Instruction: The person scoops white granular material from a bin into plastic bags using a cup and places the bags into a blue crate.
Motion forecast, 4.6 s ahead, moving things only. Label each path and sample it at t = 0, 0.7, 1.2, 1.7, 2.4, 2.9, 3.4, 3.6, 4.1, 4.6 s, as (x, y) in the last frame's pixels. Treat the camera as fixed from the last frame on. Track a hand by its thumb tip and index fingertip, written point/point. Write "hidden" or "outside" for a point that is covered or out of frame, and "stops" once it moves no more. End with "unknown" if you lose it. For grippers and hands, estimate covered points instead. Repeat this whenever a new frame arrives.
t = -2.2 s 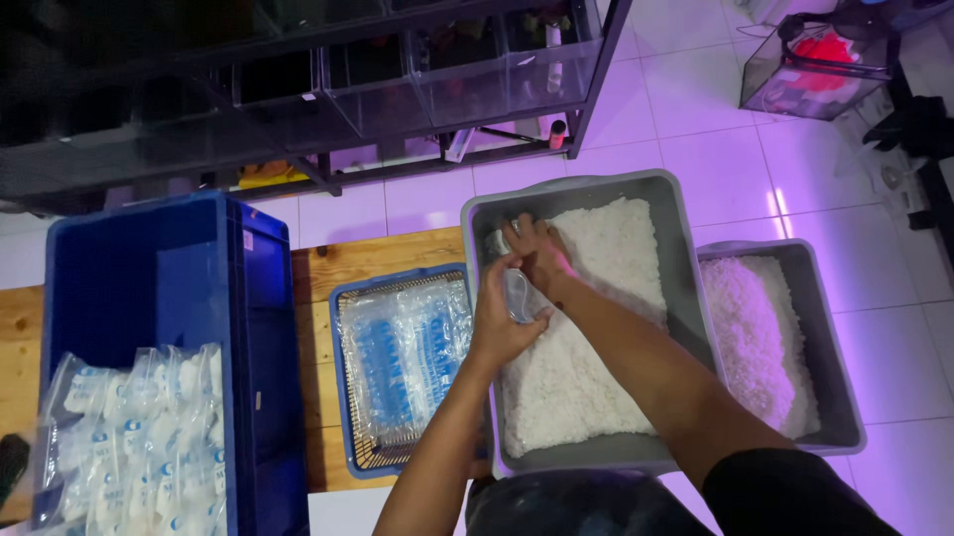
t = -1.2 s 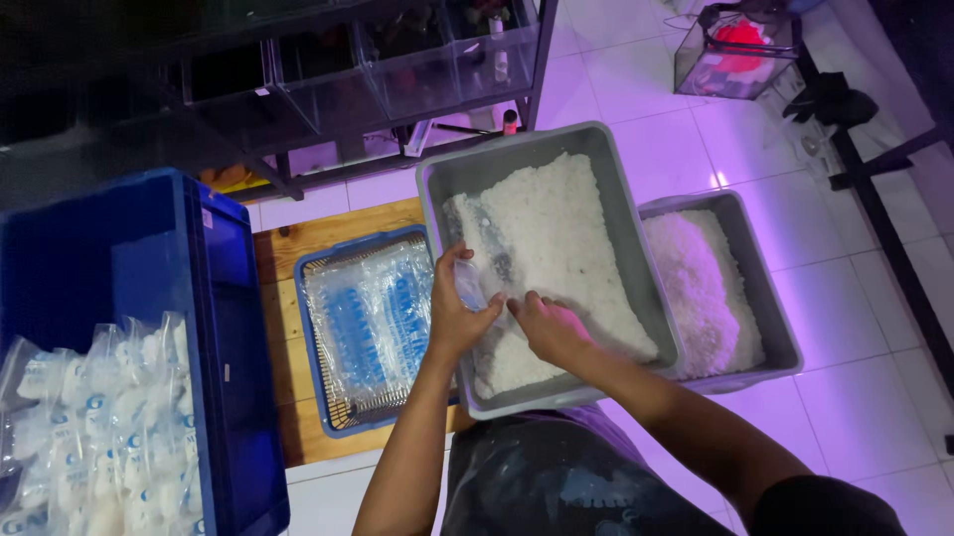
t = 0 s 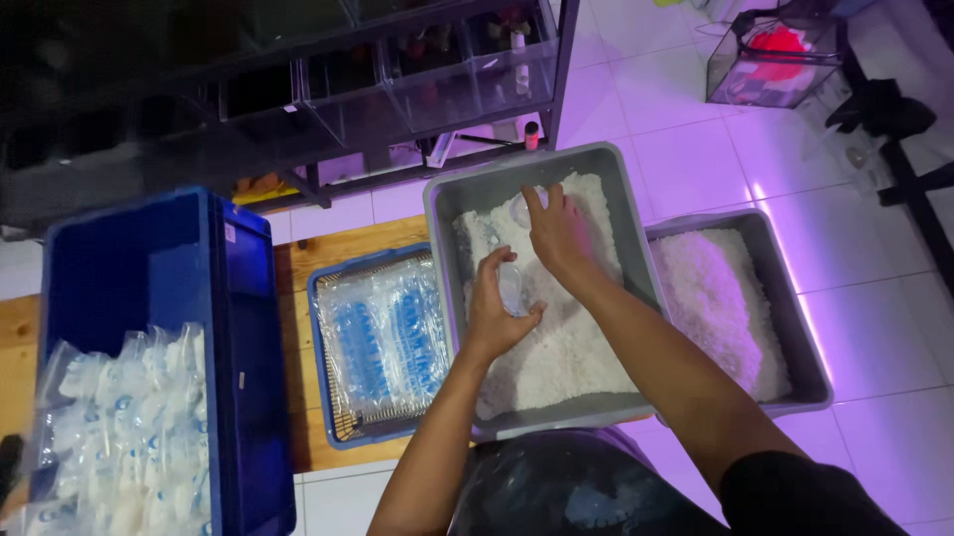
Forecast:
clear plastic cup: (529, 208) hidden hidden hidden (561, 232) hidden hidden hidden hidden (574, 356)
clear plastic bag: (511, 287) (511, 293) (512, 313) (490, 332) (511, 314) (523, 283) (524, 288) (523, 296) (512, 326) (489, 346)
left hand: (541, 307)/(507, 249) (539, 314)/(506, 258) (538, 333)/(506, 276) (521, 347)/(482, 293) (541, 331)/(505, 275) (549, 303)/(518, 246) (549, 305)/(519, 250) (549, 315)/(519, 259) (542, 344)/(507, 286) (523, 359)/(482, 307)
right hand: (542, 228)/(528, 190) (535, 210)/(524, 199) (526, 289)/(523, 274) (562, 366)/(542, 338) (576, 250)/(565, 208) (565, 201)/(559, 194) (567, 222)/(553, 205) (562, 257)/(547, 235) (573, 337)/(556, 304) (581, 381)/(565, 337)

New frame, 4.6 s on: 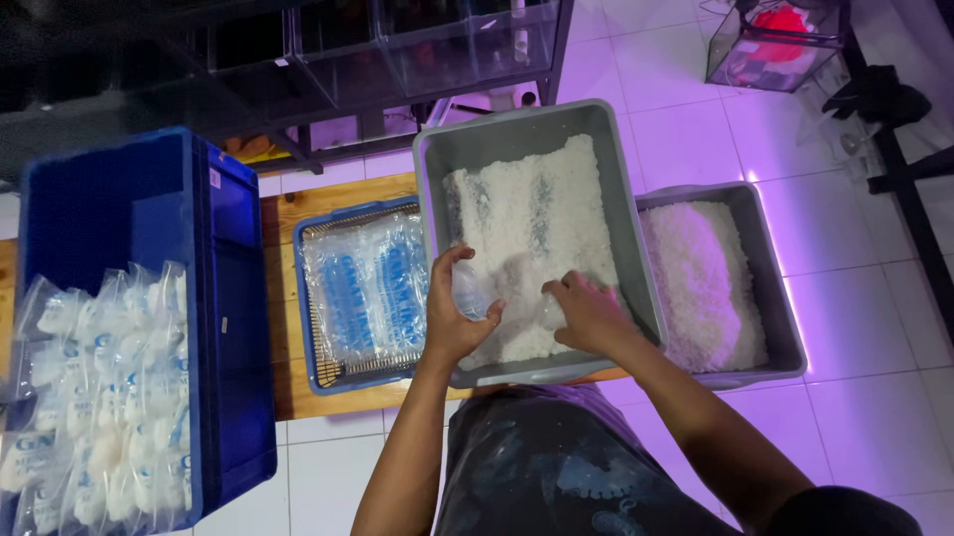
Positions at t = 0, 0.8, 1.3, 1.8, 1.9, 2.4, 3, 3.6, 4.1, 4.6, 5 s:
clear plastic cup: (555, 310) (555, 282) (544, 298) (537, 305) (534, 308) (540, 301) (573, 248) (540, 264) (516, 271) (558, 251) (541, 280)
clear plastic bag: (470, 289) (458, 300) (452, 296) (450, 296) (449, 295) (463, 294) (520, 272) (514, 273) (489, 275) (474, 282) (463, 283)
left hand: (502, 303)/(463, 250) (487, 313)/(448, 261) (484, 310)/(444, 255) (483, 310)/(442, 254) (482, 309)/(441, 252) (501, 306)/(459, 251) (548, 297)/(517, 227) (536, 293)/(512, 232) (520, 293)/(481, 239) (518, 292)/(443, 246) (495, 287)/(441, 254)
right hand: (560, 334)/(547, 291) (555, 303)/(552, 264) (539, 317)/(536, 276) (530, 318)/(530, 283) (526, 326)/(525, 290) (538, 302)/(540, 280) (582, 242)/(589, 216) (527, 278)/(547, 228) (519, 285)/(517, 237) (548, 275)/(551, 234) (539, 297)/(531, 266)

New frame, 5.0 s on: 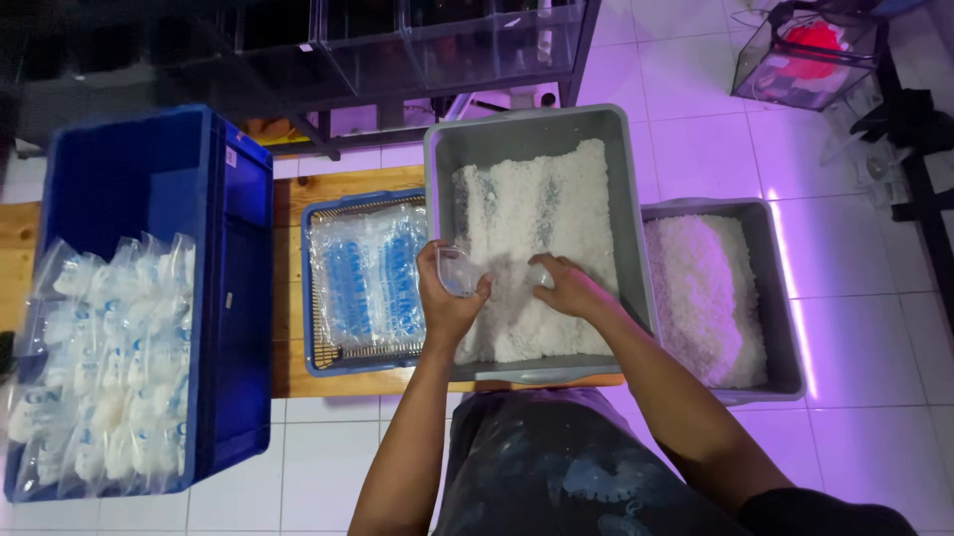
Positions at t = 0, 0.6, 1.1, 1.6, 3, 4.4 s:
clear plastic cup: (540, 277) (556, 262) (534, 251) (508, 263) (540, 287) (552, 241)
clear plastic bag: (459, 272) (482, 272) (503, 271) (491, 272) (471, 281) (479, 275)
left hand: (491, 279)/(440, 242) (504, 286)/(467, 241) (521, 293)/(493, 238) (511, 289)/(481, 242) (496, 297)/(460, 250) (501, 292)/(465, 246)
right hand: (535, 294)/(531, 263) (561, 252)/(566, 235) (522, 259)/(545, 216) (499, 285)/(493, 244) (543, 281)/(540, 261) (542, 253)/(556, 216)

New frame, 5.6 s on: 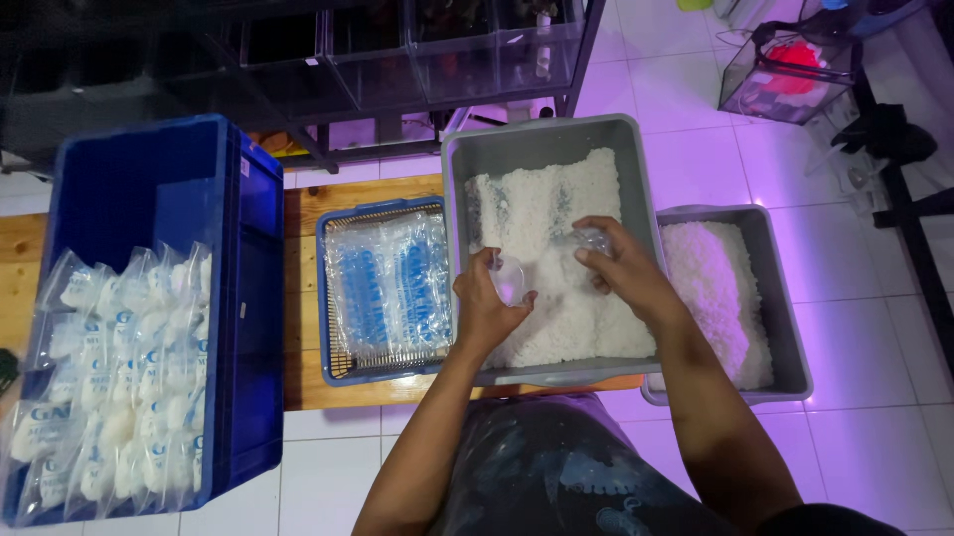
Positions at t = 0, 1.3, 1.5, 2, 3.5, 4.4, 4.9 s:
clear plastic cup: (583, 252) (563, 239) (560, 253) (538, 313) (542, 274) (556, 308) (584, 258)
clear plastic bag: (508, 280) (481, 284) (475, 285) (475, 294) (517, 284) (499, 289) (516, 285)
left hand: (531, 297)/(497, 252) (505, 299)/(468, 258) (501, 300)/(461, 258) (501, 305)/(462, 264) (537, 301)/(507, 254) (520, 308)/(488, 265) (534, 301)/(502, 255)
right hand: (579, 253)/(578, 224) (553, 254)/(562, 217) (553, 270)/(555, 234) (531, 329)/(523, 304) (533, 284)/(536, 244) (549, 321)/(543, 294) (579, 255)/(583, 231)

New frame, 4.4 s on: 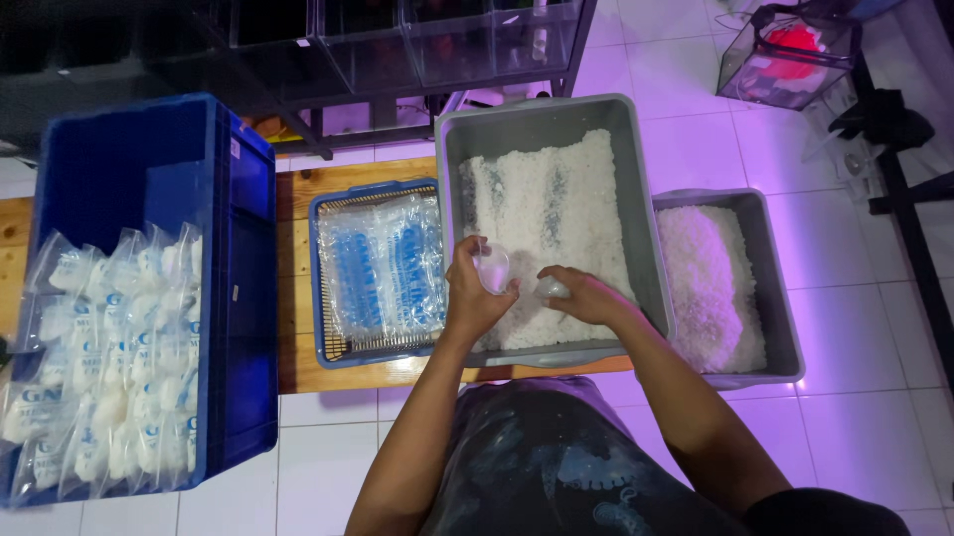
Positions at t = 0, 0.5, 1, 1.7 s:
clear plastic cup: (550, 289) (577, 236) (536, 242) (538, 211)
clear plastic bag: (492, 268) (509, 263) (513, 259) (494, 265)
left hand: (514, 287)/(481, 244) (528, 280)/(495, 233) (533, 277)/(503, 232) (520, 280)/(482, 236)
right hand: (543, 301)/(537, 275) (573, 233)/(577, 209) (528, 252)/(539, 211) (534, 220)/(547, 180)

